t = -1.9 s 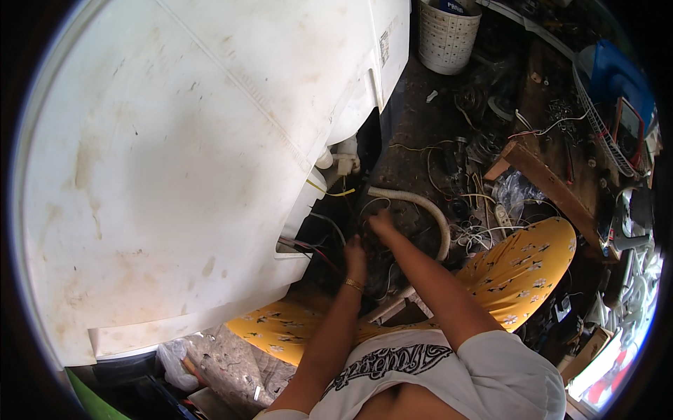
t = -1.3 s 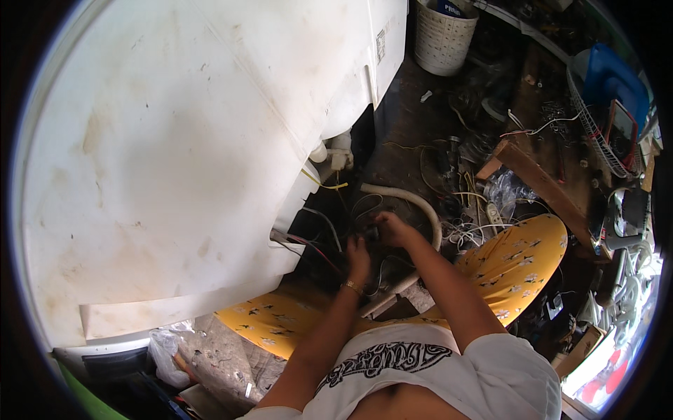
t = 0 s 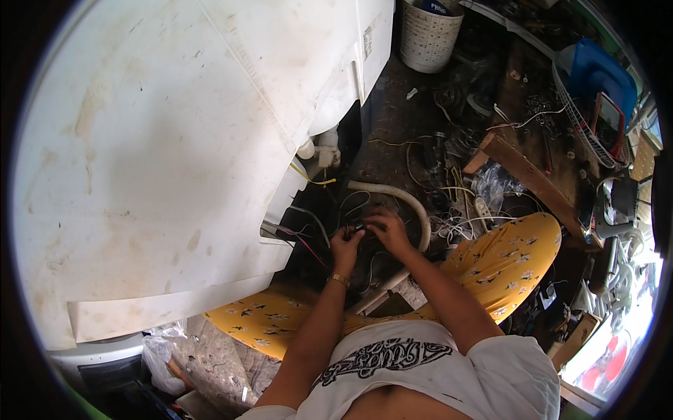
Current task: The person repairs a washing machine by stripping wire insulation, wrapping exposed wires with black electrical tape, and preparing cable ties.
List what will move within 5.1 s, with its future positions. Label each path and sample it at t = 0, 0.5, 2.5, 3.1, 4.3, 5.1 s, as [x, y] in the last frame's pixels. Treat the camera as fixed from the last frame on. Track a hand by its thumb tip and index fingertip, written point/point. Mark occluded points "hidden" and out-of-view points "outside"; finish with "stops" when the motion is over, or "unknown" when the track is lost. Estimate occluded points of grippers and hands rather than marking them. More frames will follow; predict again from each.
right hand: [371, 227]/[368, 219] [367, 229]/[367, 223] [368, 220]/[373, 215] [370, 221]/[372, 209] [366, 224]/[367, 203] [366, 225]/[365, 202]

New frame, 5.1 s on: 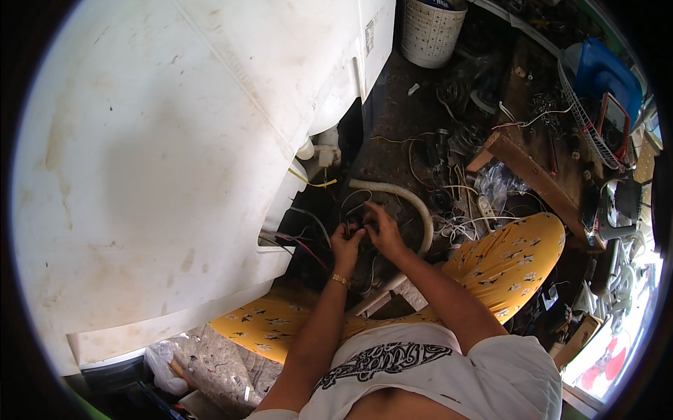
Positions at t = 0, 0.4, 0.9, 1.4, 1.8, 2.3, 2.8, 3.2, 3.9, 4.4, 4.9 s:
left hand: [364, 230]/[358, 228] [362, 227]/[358, 222] [361, 228]/[356, 221] [363, 229]/[360, 222] [362, 228]/[359, 223] [361, 228]/[359, 223] [358, 226]/[357, 223] [344, 218]/[348, 217] stops
right hand: [369, 225]/[368, 203] [377, 217]/[386, 190] [369, 222]/[379, 191] [372, 219]/[374, 195] [371, 222]/[368, 199] [373, 222]/[376, 195] [370, 223]/[368, 197] [359, 237]/[354, 205] [359, 238]/[352, 209] stops

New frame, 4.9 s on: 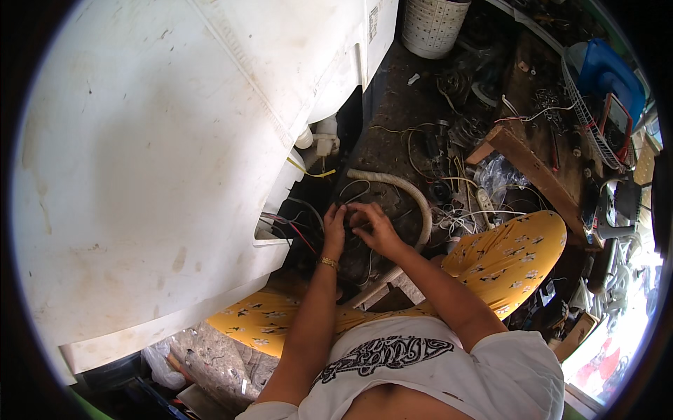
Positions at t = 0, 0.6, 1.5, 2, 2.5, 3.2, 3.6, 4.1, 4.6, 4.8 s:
roll of black electrical tape: [348, 214] [352, 212] [409, 205] [421, 220] [417, 227] [416, 224] [409, 213] [391, 215] [395, 224] [393, 224]
left hand: [343, 205]/[347, 207] [341, 202]/[346, 198] [426, 230]/[406, 221] [439, 241]/[416, 233] [436, 248]/[411, 239] [433, 243]/[412, 235] [413, 229]/[405, 227] [401, 225]/[397, 207] [388, 225]/[387, 222] [390, 231]/[388, 225]
right hand: [358, 230]/[353, 205] [364, 227]/[374, 192] [442, 230]/[481, 197] [448, 234]/[497, 209] [443, 238]/[483, 226] [442, 239]/[487, 222] [428, 226]/[451, 209] [410, 213]/[427, 188] [405, 233]/[407, 213] [401, 229]/[401, 217]

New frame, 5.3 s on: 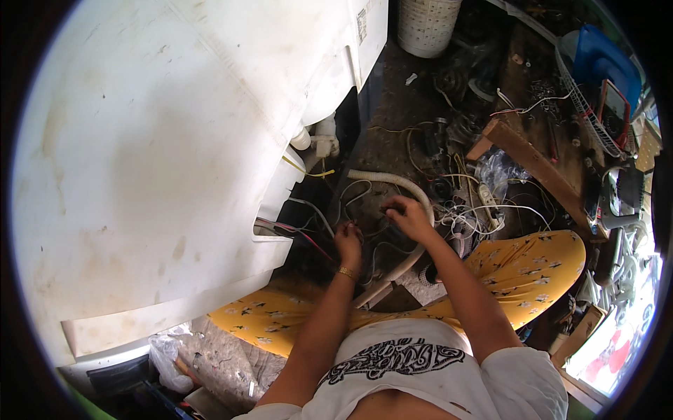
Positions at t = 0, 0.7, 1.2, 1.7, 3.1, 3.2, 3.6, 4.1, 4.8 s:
roll of black electrical tape: [391, 210] [350, 218] [353, 217] [342, 219] hidden hidden [355, 220] stops
thin reddish-brown wire: [349, 222] [347, 229] [347, 227] [342, 222] [332, 204] [333, 204] [349, 220] [346, 209] [344, 206]
left hand: [350, 222]/[353, 221] [352, 232]/[351, 230] [347, 225]/[352, 227] [356, 220]/[357, 221] [355, 224]/[350, 221] [357, 225]/[350, 222] [358, 226]/[356, 221] [351, 204]/[359, 209] [349, 199]/[346, 220]
right hand: [388, 213]/[385, 207] [354, 227]/[351, 217] [353, 224]/[349, 210] [338, 232]/[341, 209] [337, 234]/[338, 219] [335, 233]/[339, 219] [352, 217]/[356, 215] [359, 227]/[363, 219] [360, 235]/[363, 219]

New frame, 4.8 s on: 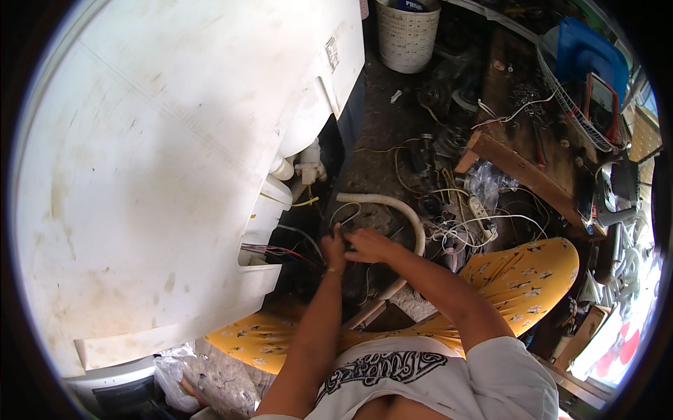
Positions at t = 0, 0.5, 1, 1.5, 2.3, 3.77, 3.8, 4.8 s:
roll of black electrical tape: [346, 241] [354, 227] [346, 253] [348, 253] [332, 253] [348, 251] [347, 251] [358, 241]
thin reddish-brown wire: [335, 229] [336, 234] [335, 247] [333, 253] [328, 252] [338, 251] [337, 251] hidden
left hand: [339, 222]/[338, 242] [333, 231]/[343, 236] [337, 248]/[338, 248] [339, 256]/[336, 256] [338, 252]/[334, 249] [341, 254]/[344, 256] [339, 254]/[342, 256] [362, 249]/[360, 244]
right hand: [350, 256]/[353, 241] [349, 226]/[346, 218] [339, 246]/[342, 246] [343, 250]/[345, 250] [328, 252]/[334, 241] [341, 247]/[343, 245] [339, 247]/[341, 245] [347, 241]/[353, 230]

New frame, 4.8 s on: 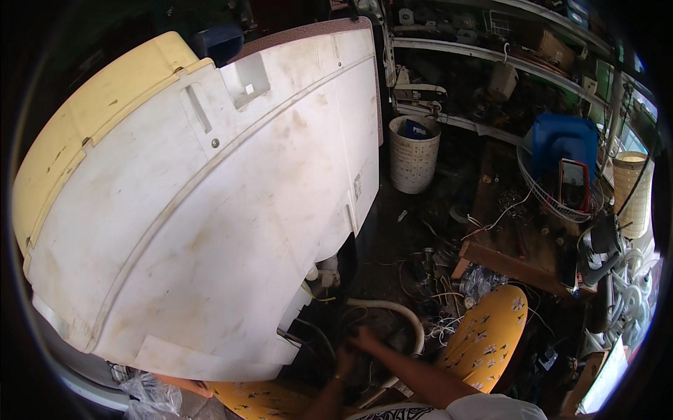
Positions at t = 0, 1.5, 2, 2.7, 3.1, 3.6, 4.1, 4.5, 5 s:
roll of black electrical tape: [352, 339] hidden [437, 219] [406, 261] [406, 259] [417, 275] [393, 323] [389, 334] hidden
clear pack of cable ties with red label: hidden [83, 57] [83, 57] [83, 57] [94, 60] [306, 70] [339, 309] [343, 303] [360, 300]
left hand: [355, 345]/[354, 342] [373, 357]/[376, 337] [489, 356]/[515, 303] [95, 17]/outside [69, 83]/[82, 47] [224, 57]/[238, 42] [330, 325]/[323, 329] [339, 324]/[332, 333] [342, 326]/[347, 300]
right hand: [342, 338]/[348, 330] [412, 271]/[407, 243] [430, 229]/[430, 209] [404, 266]/[403, 254] [402, 262]/[401, 252] [411, 245]/[385, 255] [381, 315]/[362, 289] [369, 324]/[358, 321] [375, 309]/[365, 298]

